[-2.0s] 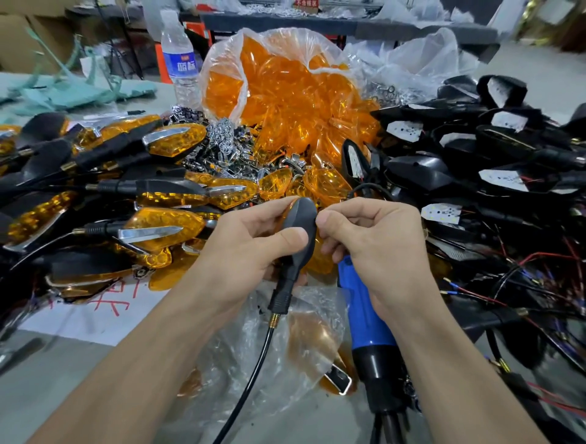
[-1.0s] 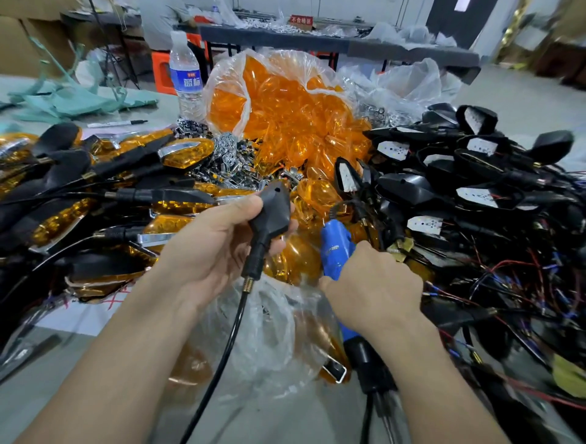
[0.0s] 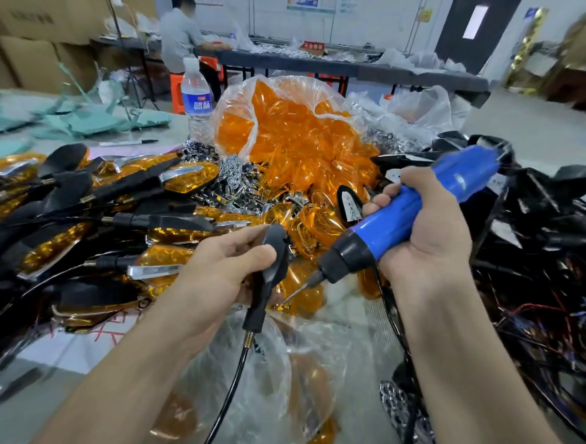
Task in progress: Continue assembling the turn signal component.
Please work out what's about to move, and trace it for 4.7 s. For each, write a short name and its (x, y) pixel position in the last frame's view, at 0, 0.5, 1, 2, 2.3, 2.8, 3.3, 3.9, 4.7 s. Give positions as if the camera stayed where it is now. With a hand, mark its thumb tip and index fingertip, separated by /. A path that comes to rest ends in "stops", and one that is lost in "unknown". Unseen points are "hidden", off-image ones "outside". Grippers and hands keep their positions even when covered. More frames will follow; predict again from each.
assembled black and amber turn signal: (270, 265) (274, 278) (271, 278) (267, 290) (261, 291) (264, 283) (272, 270) (250, 234) (269, 232)
blue electric screwdriver: (403, 215) (443, 207) (434, 207) (425, 199) (422, 191) (425, 190) (404, 255) (344, 274) hidden
left hand: (269, 253)/(276, 230) (280, 263)/(277, 230) (276, 260)/(271, 237) (275, 262)/(274, 242) (271, 264)/(265, 243) (268, 259)/(264, 238) (275, 252)/(277, 227) (272, 262)/(248, 196) (253, 222)/(253, 181)
right hand: (389, 172)/(395, 184) (432, 168)/(432, 179) (418, 168)/(424, 183) (385, 184)/(394, 186) (391, 171)/(389, 174) (395, 158)/(401, 171) (400, 194)/(380, 217) (327, 300)/(328, 285) (257, 246)/(240, 204)

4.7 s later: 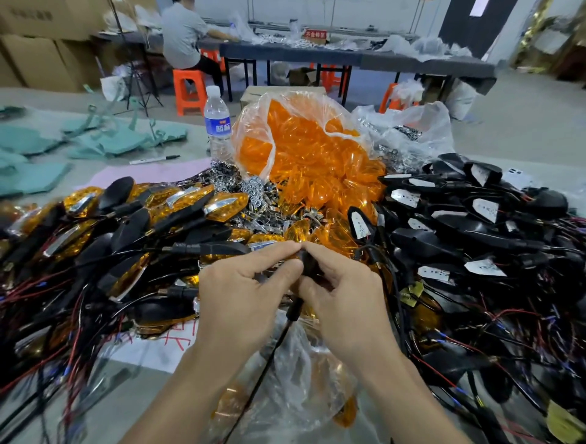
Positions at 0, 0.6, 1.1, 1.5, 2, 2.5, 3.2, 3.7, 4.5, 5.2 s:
assembled black and amber turn signal: (305, 265) (192, 236) stops
chrome trim strip: hidden hidden hidden (305, 283) (315, 276) (311, 268) (345, 265) (338, 280) (346, 281) (337, 288)
amber lens: hidden hidden hidden hidden hidden hidden hidden (327, 309) (327, 307) (311, 290)
left hand: (295, 261)/(297, 236) (176, 246)/(188, 232) (174, 247)/(158, 215) (286, 296)/(295, 281) (312, 284)/(322, 251) (308, 263)/(308, 259) (339, 272)/(352, 277) (315, 298)/(304, 254) (331, 307)/(340, 280) (300, 283)/(308, 263)
right hand: (296, 276)/(284, 247) (253, 195)/(249, 194) (296, 266)/(291, 257) (316, 292)/(313, 289) (322, 277)/(324, 283) (302, 326)/(295, 298) (347, 275)/(341, 264) (351, 278)/(351, 281) (363, 281)/(345, 299) (351, 292)/(342, 311)

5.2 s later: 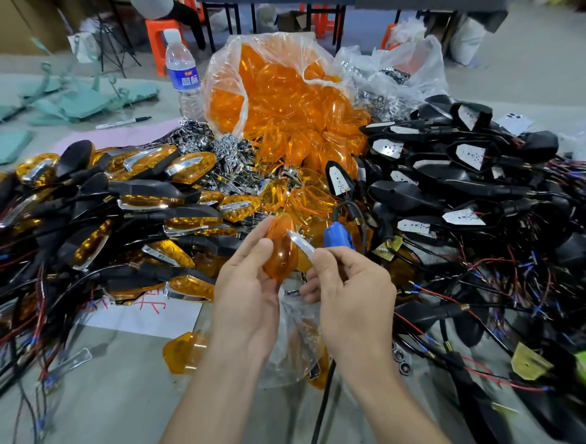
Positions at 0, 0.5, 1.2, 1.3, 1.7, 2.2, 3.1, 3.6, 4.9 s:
chrome trim strip: (303, 244) (301, 246) (299, 252) (301, 251) (302, 254) (297, 256) (290, 267) (292, 243) (305, 267)
amber lens: (280, 249) (281, 246) (282, 248) (283, 248) (283, 246) (281, 247) (279, 248) (289, 242) (293, 258)
left hand: (267, 242)/(275, 220) (276, 238)/(280, 215) (273, 240)/(278, 216) (274, 241)/(277, 217) (275, 239)/(281, 217) (276, 244)/(277, 219) (280, 240)/(293, 229) (296, 243)/(298, 226) (309, 276)/(298, 254)
right hand: (317, 248)/(308, 267) (316, 251)/(296, 276) (304, 259)/(288, 280) (306, 258)/(292, 282) (308, 256)/(296, 285) (300, 263)/(292, 290) (291, 266)/(305, 286) (304, 255)/(298, 271) (326, 268)/(329, 254)

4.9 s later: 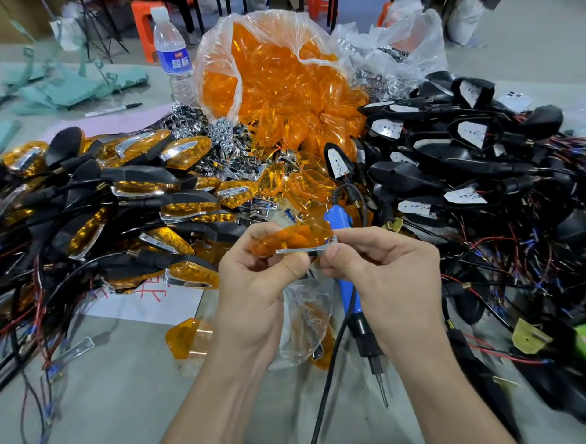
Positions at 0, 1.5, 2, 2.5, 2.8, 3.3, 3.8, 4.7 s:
chrome trim strip: (305, 248) (317, 256) (326, 248) (319, 264) (317, 266) (314, 254) (330, 266) (332, 287)
amber lens: (293, 240) (296, 253) (312, 260) (306, 281) (303, 281) (292, 258) (306, 269) (316, 281)
left hand: (310, 257)/(298, 234) (308, 256)/(316, 245) (323, 253)/(337, 248) (322, 272)/(333, 261) (324, 282)/(326, 266) (322, 266)/(314, 241) (332, 276)/(333, 260) (327, 283)/(332, 278)
right hand: (326, 249)/(330, 235) (334, 247)/(315, 245) (347, 231)/(325, 248) (323, 253)/(309, 253) (318, 260)/(306, 252) (314, 257)/(312, 233) (328, 265)/(337, 242) (330, 290)/(331, 267)

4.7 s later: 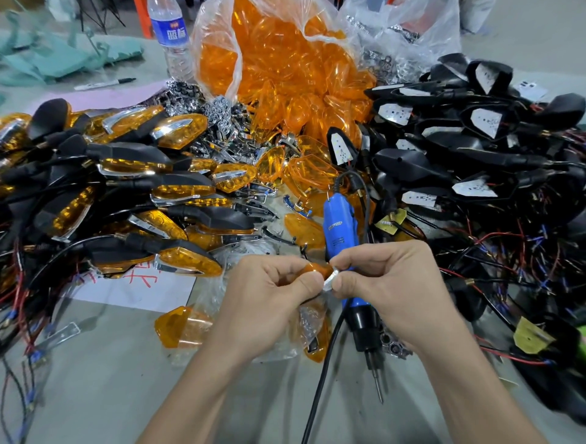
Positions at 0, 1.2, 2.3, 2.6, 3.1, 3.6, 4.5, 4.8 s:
chrome trim strip: (330, 280) (332, 226) hidden hidden hidden hidden hidden hidden
amber lens: (313, 273) (283, 231) hidden hidden hidden hidden hidden hidden
black housing with white LED board and cable: hidden hidden (322, 171) (301, 189) (284, 203) (285, 209) (242, 182) (237, 182)
left hand: (325, 275)/(330, 270) (281, 237)/(290, 223) (323, 183)/(329, 169) (303, 195)/(311, 167) (280, 196)/(305, 181) (283, 195)/(299, 184) (232, 164)/(238, 148) (228, 167)/(234, 153)
right hand: (327, 283)/(330, 259) (335, 229)/(321, 211) (345, 169)/(330, 166) (314, 198)/(299, 190) (308, 206)/(310, 203) (289, 193)/(282, 186) (204, 147)/(192, 135) (220, 144)/(219, 143)

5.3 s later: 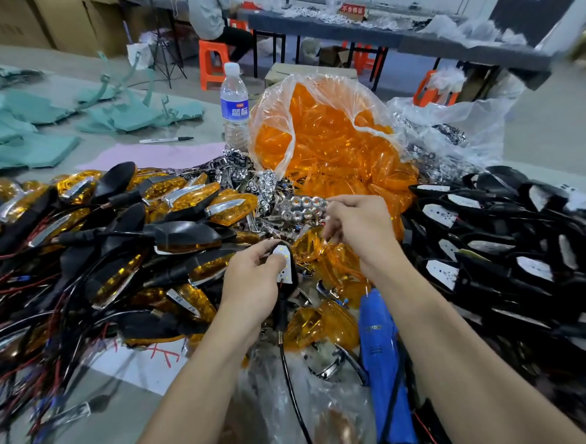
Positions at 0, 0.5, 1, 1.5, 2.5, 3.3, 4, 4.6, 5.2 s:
black housing with white LED board and cable: (283, 267) (324, 316) (321, 343) (328, 350) (339, 332) (345, 321) (321, 289) (324, 296) (329, 303)
chrome multi-hole reflector: (303, 211) (342, 300) (341, 347) (339, 345) (339, 319) (346, 309) (318, 279) (324, 285) (328, 293)
left hand: (278, 252)/(284, 237) (334, 285)/(348, 282) (335, 310)/(352, 309) (332, 317)/(355, 313) (334, 314)/(340, 285) (330, 293)/(352, 256) (331, 286)/(332, 258) (341, 295)/(329, 248) (345, 315)/(348, 276)
right hand: (330, 207)/(320, 207) (367, 277)/(367, 301) (357, 311)/(354, 331) (342, 332)/(343, 327) (338, 334)/(344, 308) (334, 380)/(341, 320) (325, 334)/(324, 299) (328, 344)/(334, 301) (348, 300)/(338, 270)

